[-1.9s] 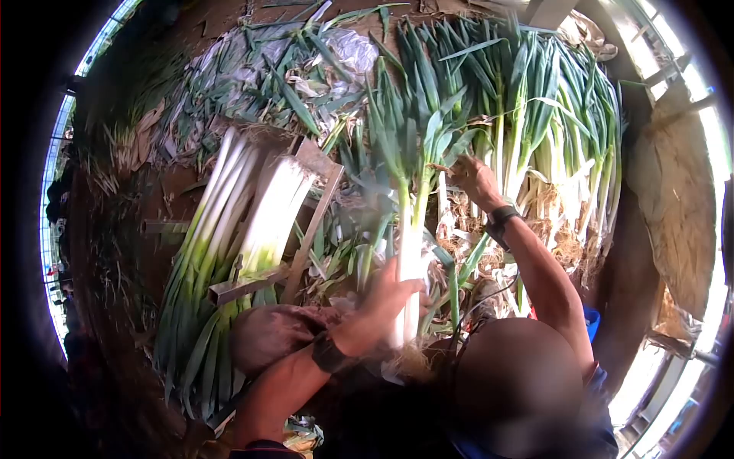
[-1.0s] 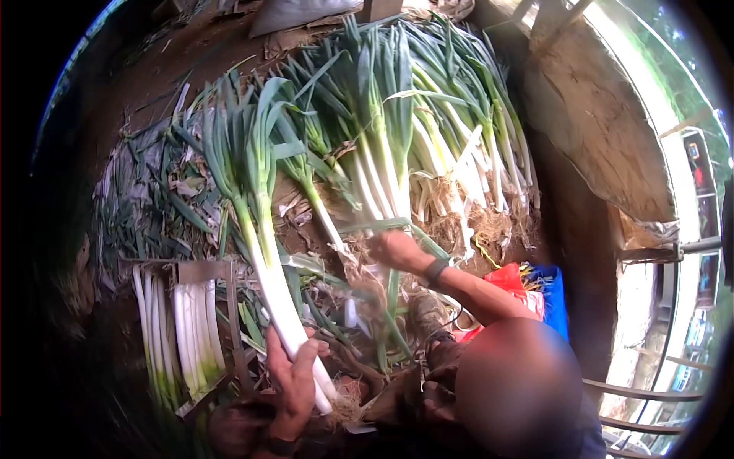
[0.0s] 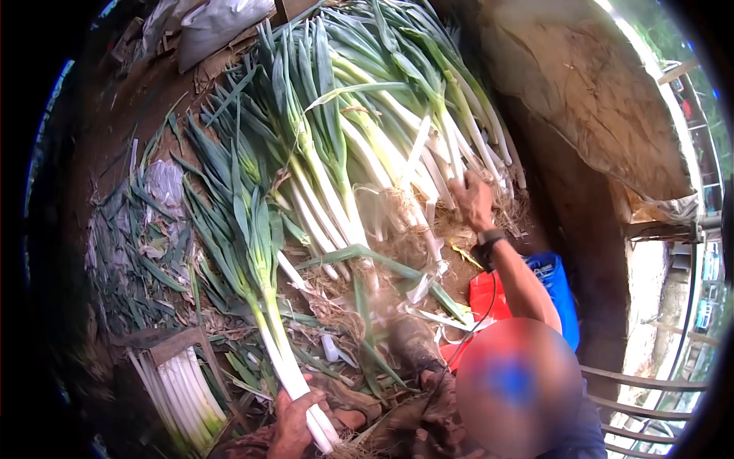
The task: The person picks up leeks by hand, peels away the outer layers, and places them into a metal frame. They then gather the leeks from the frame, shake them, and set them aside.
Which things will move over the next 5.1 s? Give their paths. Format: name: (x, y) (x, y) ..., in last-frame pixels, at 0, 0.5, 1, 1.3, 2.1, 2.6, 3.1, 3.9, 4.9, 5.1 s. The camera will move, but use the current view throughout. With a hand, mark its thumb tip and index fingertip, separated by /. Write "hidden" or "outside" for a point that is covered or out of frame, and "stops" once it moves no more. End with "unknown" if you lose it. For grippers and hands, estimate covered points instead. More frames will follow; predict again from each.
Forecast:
bunch of leeks: (262, 296) (264, 302) (271, 295) (268, 301) (272, 318) (272, 311) (270, 320) (270, 328) outside outside
left hand: (318, 392)/(308, 374) (318, 382)/(321, 364) (327, 385)/(326, 374) (324, 386)/(324, 375) (331, 387)/(331, 378) (332, 390)/(329, 379) (326, 395)/(325, 385) (325, 392)/(328, 384) outside outside
right hand: (451, 182)/(457, 185) (337, 395)/(343, 383) (415, 155)/(428, 152) (462, 188)/(459, 186) (350, 366)/(346, 359) (414, 130)/(426, 123) (399, 260)/(389, 268) (350, 244)/(366, 240) unknown

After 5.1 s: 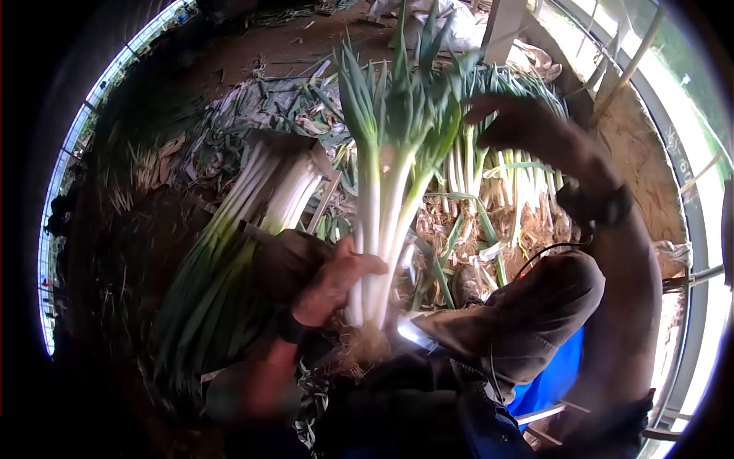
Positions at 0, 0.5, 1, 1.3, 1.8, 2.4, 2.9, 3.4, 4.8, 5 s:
bunch of leeks: (390, 184) (352, 316) (443, 229) (456, 238) (450, 196) (415, 167) (261, 149) hidden (230, 227) (239, 214)
left hand: (382, 264)/(391, 241) (341, 325)/(359, 318) (461, 274)/(442, 202) (466, 261)/(460, 226) (458, 248)/(451, 161) (487, 170)/(410, 114) (251, 51)/(164, 24) unknown
right hand: (496, 127)/(465, 106) (351, 341)/(308, 304) (446, 209)/(417, 178) (503, 169)/(465, 132) (428, 180)/(413, 136) (384, 134)/(363, 49) (313, 109)/(139, 60) (365, 104)/(369, 72) (265, 200)/(265, 191) (265, 196)/(264, 187)

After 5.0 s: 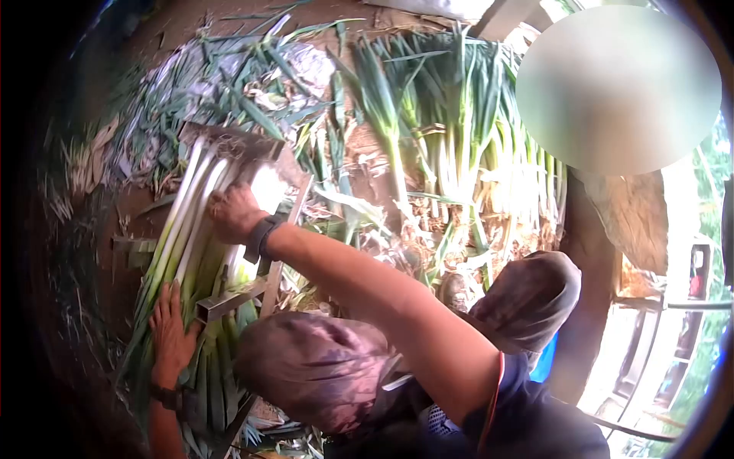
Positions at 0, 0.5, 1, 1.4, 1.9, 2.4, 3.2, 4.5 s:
bunch of leeks: (189, 258) (172, 254) stops
bunch of leeks: hidden hidden (465, 130) (461, 135) (422, 152) (414, 160) (408, 182) (426, 188)
left hand: (195, 321)/(172, 279) (181, 310)/(169, 261) (447, 300)/(442, 280) (461, 271)/(459, 256) (427, 263)/(424, 250) (433, 270)/(428, 258) (411, 251)/(387, 237) (435, 250)/(429, 245)
right hand: (219, 227)/(215, 211) (418, 124)/(418, 124) (479, 180)/(479, 174) (456, 203)/(456, 199) (420, 245)/(433, 245) (458, 204)/(464, 208) (434, 247)/(437, 234) (437, 276)/(433, 274)

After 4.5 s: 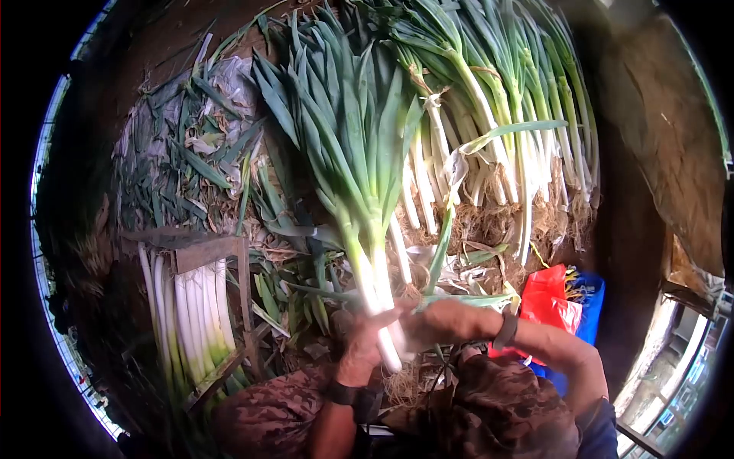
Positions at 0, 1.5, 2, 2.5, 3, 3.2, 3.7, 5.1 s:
bunch of leeks: (365, 229) (373, 252) (370, 321) outside (332, 434) (319, 389) outside outside
left hand: (398, 308)/(399, 290) (416, 324)/(419, 307) (392, 381)/(406, 371) outside outside unknown
right hand: (417, 323)/(414, 318) (463, 383)/(462, 380) (571, 362)/(560, 336) outside outside outside unknown

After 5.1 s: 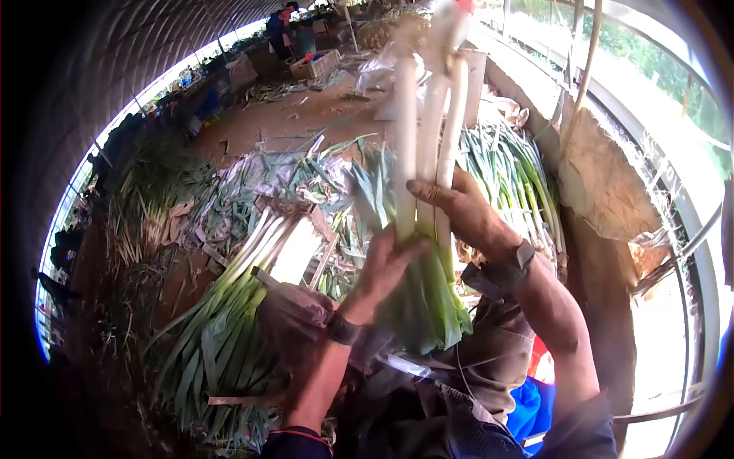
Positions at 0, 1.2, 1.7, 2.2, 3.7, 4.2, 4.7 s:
bunch of leeks: (424, 229) (397, 288) (409, 209) (294, 156) (244, 286) (250, 281) (239, 275)
left hand: (421, 238)/(424, 219) (197, 79)/(201, 76) (389, 267)/(365, 178) (315, 144)/(284, 122) (231, 290)/(228, 259) (222, 307)/(222, 275) (220, 308)/(222, 275)
right hand: (417, 179)/(405, 178) (374, 281)/(363, 265) (403, 181)/(381, 167) (276, 148)/(262, 108) (255, 255)/(253, 239) (302, 243)/(298, 234) (421, 260)/(426, 262)

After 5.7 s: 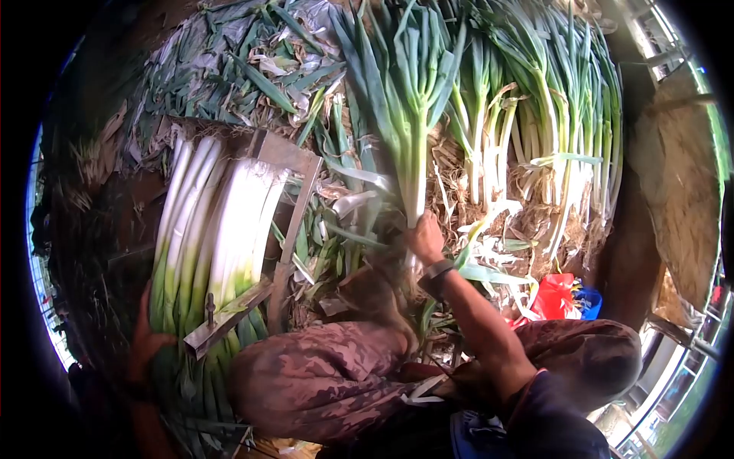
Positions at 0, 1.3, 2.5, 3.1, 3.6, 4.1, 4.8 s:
bunch of leeks: (411, 143) (474, 446) (451, 368) outside outside outside outside
left hand: (170, 340)/(151, 276) (462, 393)/(506, 390) (479, 392)/(514, 363) outside (510, 437)/(545, 410) outside/(537, 447) outside
right hand: (407, 220)/(424, 209) outside/(476, 454) outside unknown

